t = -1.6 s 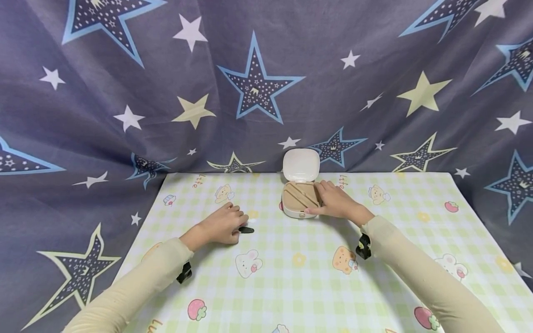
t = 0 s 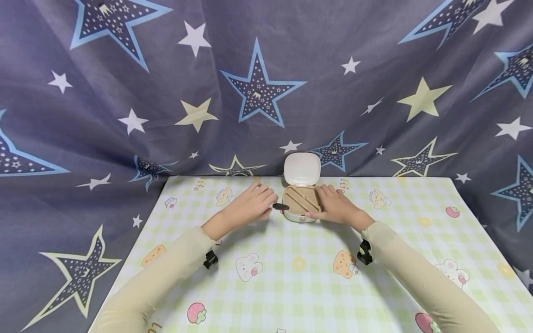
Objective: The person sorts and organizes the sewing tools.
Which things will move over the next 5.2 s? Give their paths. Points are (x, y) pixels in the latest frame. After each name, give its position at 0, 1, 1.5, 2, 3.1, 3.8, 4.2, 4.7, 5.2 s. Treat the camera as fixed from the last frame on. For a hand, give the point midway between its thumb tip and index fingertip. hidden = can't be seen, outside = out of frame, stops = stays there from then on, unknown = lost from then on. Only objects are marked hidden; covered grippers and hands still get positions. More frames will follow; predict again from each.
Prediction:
black and white thread snips: (278, 206) (305, 197) (309, 201) stops
left hand: (266, 203) (293, 193) (296, 195) (293, 197) (299, 197) stops

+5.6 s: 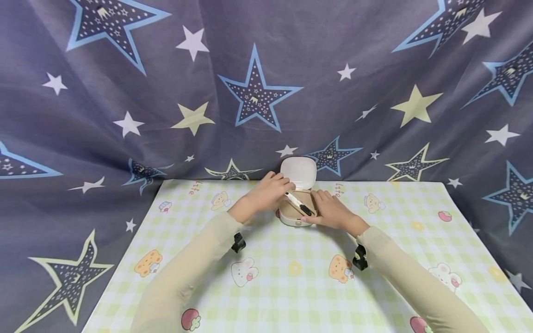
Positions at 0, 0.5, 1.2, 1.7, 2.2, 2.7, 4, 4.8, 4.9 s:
slim pink sewing tool: hidden hidden (208, 246) (209, 246) (211, 245) (211, 243) (221, 234) (262, 209) (268, 207)
left hand: (284, 194) (262, 192) (226, 218) (209, 238) (200, 241) (199, 242) (208, 230) (247, 207) (254, 205)

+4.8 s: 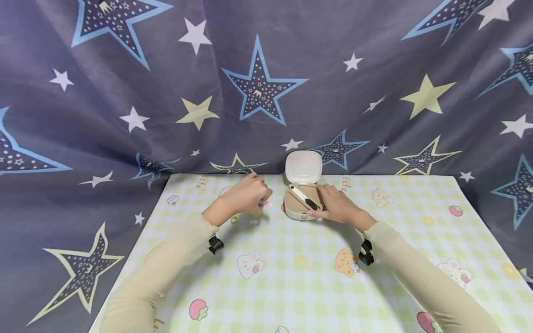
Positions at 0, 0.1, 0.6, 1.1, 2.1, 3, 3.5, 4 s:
slim pink sewing tool: (266, 203) (272, 202) (291, 194) (305, 194) (315, 194) stops
left hand: (252, 202) (258, 200) (281, 193) (295, 192) (308, 192) stops

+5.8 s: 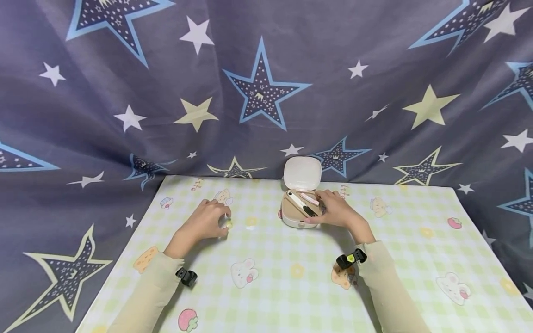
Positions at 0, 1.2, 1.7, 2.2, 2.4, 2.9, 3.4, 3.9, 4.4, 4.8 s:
small yellow thread spool: (228, 224) (229, 224) (230, 224) (230, 224) (230, 223) (231, 222) (251, 208) (277, 201) (287, 199) (288, 203)
left hand: (223, 222) (223, 225) (224, 225) (224, 225) (224, 225) (225, 224) (247, 210) (271, 202) (280, 200) (281, 203)

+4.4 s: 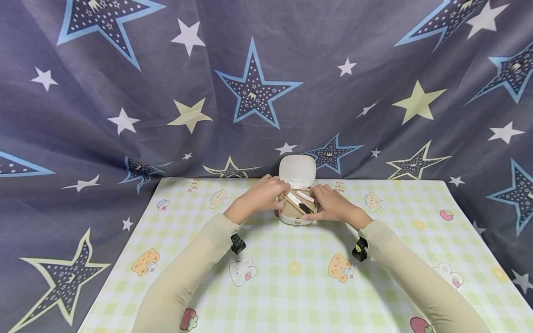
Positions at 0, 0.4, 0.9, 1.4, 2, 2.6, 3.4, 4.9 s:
left hand: (275, 198) (277, 201) (277, 203) (281, 201) (281, 202) (279, 203) (260, 199) (238, 227)

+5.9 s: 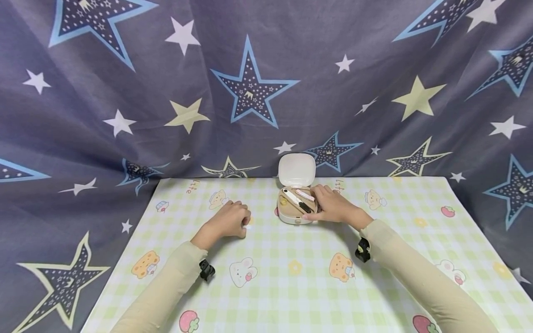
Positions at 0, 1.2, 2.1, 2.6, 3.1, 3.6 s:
small white thread spool: (247, 227) (250, 223) (284, 205) (294, 205) (298, 210) (297, 210)
left hand: (237, 227) (239, 223) (272, 205) (281, 206) (284, 208) (283, 210)

